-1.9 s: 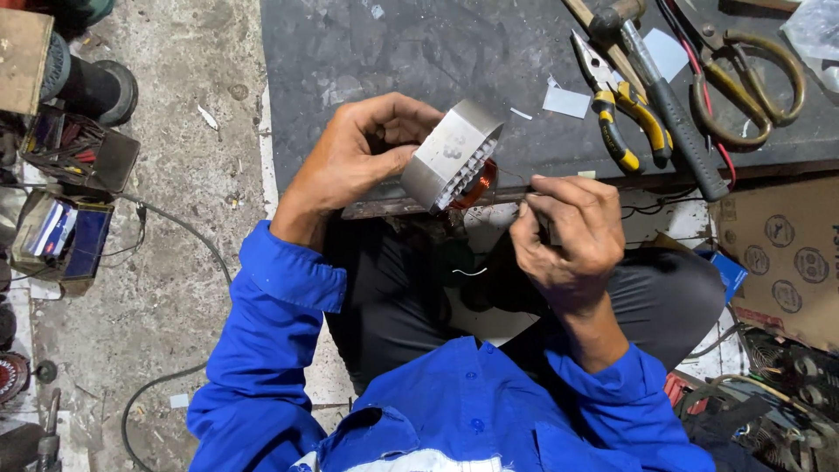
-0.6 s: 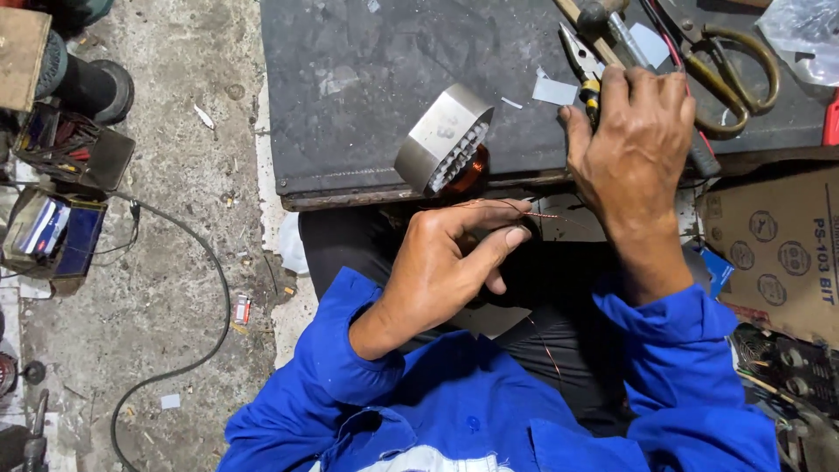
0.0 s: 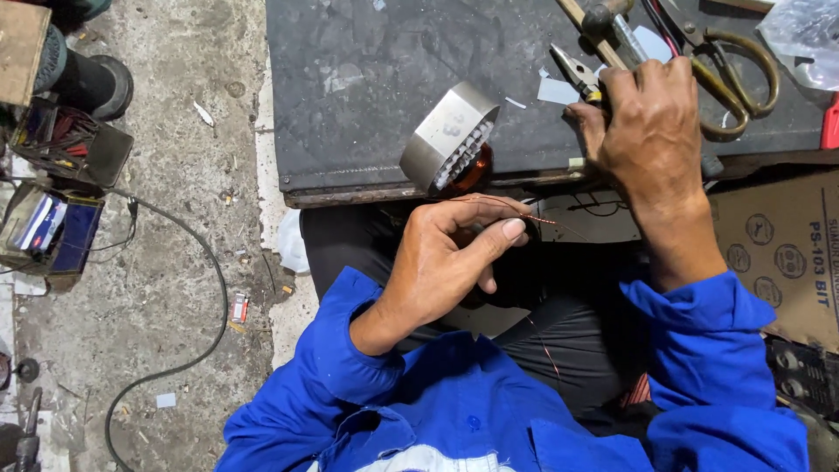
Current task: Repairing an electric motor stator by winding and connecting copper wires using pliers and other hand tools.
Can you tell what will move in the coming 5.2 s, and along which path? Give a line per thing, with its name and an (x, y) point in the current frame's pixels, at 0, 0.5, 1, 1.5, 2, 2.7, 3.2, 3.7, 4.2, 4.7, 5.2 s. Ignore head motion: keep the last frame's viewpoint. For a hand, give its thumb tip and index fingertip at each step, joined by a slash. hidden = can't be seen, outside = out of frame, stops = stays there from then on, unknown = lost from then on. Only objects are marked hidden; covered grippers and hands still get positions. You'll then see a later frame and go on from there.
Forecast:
twisted copper wire piece: (522, 214) (520, 217) (528, 239) (529, 245) (528, 245) (526, 224) (506, 217) (501, 208) (512, 129) (534, 4) (568, 17)
yellow and black long-nose pliers: (590, 84) (582, 90) (589, 201) (581, 226) (581, 223) (550, 260) (533, 260) (602, 135) (588, 99) stops
large brass-handled scissors: (711, 55) (711, 55) (711, 55) (711, 55) (711, 55) (711, 55) (711, 55) (711, 55) (717, 49) (795, 46) (584, 177)
left hand: (520, 224)/(532, 215) (513, 223)/(525, 229) (518, 239)/(530, 242) (520, 248)/(527, 254) (512, 254)/(528, 260) (516, 228)/(524, 220) (489, 224)/(502, 213) (495, 214)/(499, 204) (491, 146)/(499, 121) (524, 11)/(528, 20) (557, 17)/(560, 27)
right hand: (572, 105)/(613, 78) (583, 106)/(609, 84) (603, 159)/(596, 159) (591, 177)/(580, 178) (593, 170)/(578, 171) (526, 272)/(527, 260) (510, 273)/(507, 275) (575, 154)/(595, 121) (695, 71)/(723, 50) (786, 81)/(821, 49) (602, 173)/(534, 195)

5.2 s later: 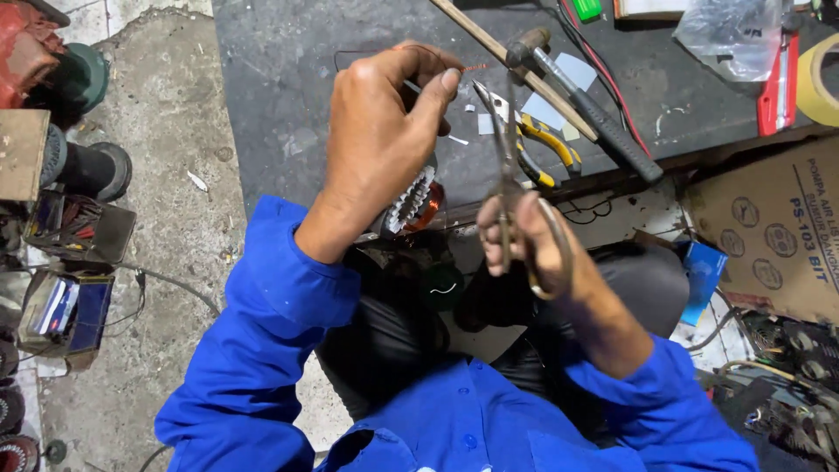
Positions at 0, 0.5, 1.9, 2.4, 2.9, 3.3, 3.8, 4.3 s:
twisted copper wire piece: (461, 71) (444, 70) (431, 63) (439, 58) stops
large brass-handled scissors: (514, 203) (489, 208) (482, 200) (486, 195) (479, 203) stops
left hand: (452, 73)/(458, 79) (446, 83)/(451, 88) (437, 116)/(444, 140) (443, 119)/(449, 142) (440, 123)/(453, 150) (457, 125)/(455, 147) stops
right hand: (532, 196)/(483, 222) (517, 191)/(455, 222) (455, 195)/(463, 230) (468, 180)/(464, 224) (456, 198)/(464, 227) (452, 202)/(457, 223) (460, 189)/(458, 214) (454, 197)/(459, 219)

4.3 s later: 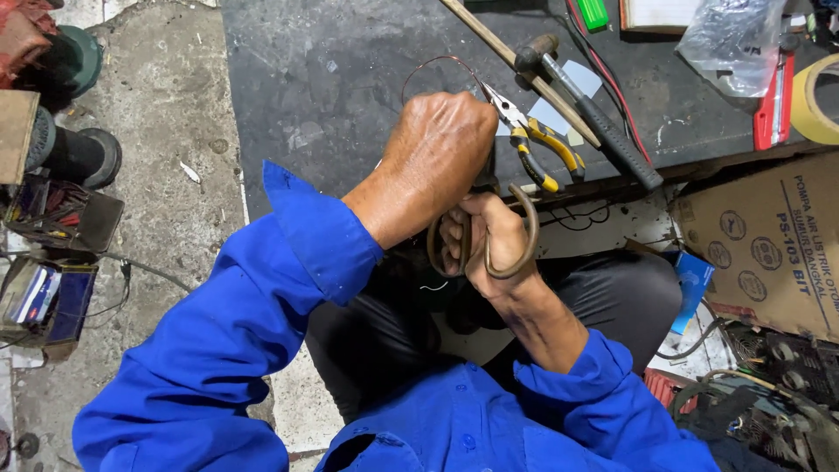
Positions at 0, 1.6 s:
twisted copper wire piece: (451, 58) (275, 158)
yellow and black long-nose pliers: (524, 128) (481, 97)
large brass-handled scissors: (482, 203) (627, 84)
left hand: (468, 129)/(465, 151) (309, 151)/(315, 146)
right hand: (459, 197)/(463, 219) (473, 148)/(491, 149)

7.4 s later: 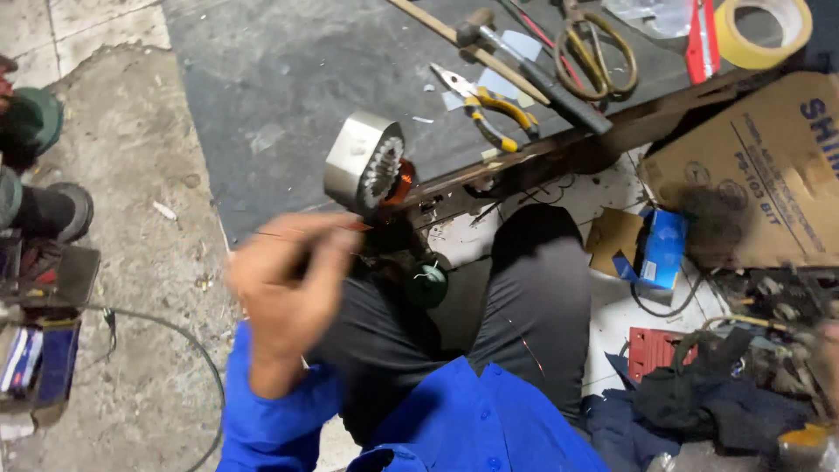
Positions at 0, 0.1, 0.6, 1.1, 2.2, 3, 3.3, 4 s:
twisted copper wire piece: (315, 233) (394, 268) (426, 283) (441, 262) (441, 232) (332, 291) (373, 264) (454, 273)
wooden winding jig with gray pegs: hidden hidden hidden (213, 309) (272, 324) (116, 445) (173, 398) (264, 249)
left hand: (346, 229)/(355, 223) (425, 272)/(426, 265) (449, 307)/(452, 260) (258, 340)/(255, 329) (250, 358)/(238, 356) outside (147, 439)/(14, 404) (294, 311)/(288, 243)
right hand: (787, 309)/(767, 297) (674, 314)/(667, 284) (457, 309)/(458, 300) (446, 250)/(452, 256) (448, 261)/(434, 254) (321, 326)/(298, 317) (375, 304)/(355, 300) (395, 294)/(380, 279)

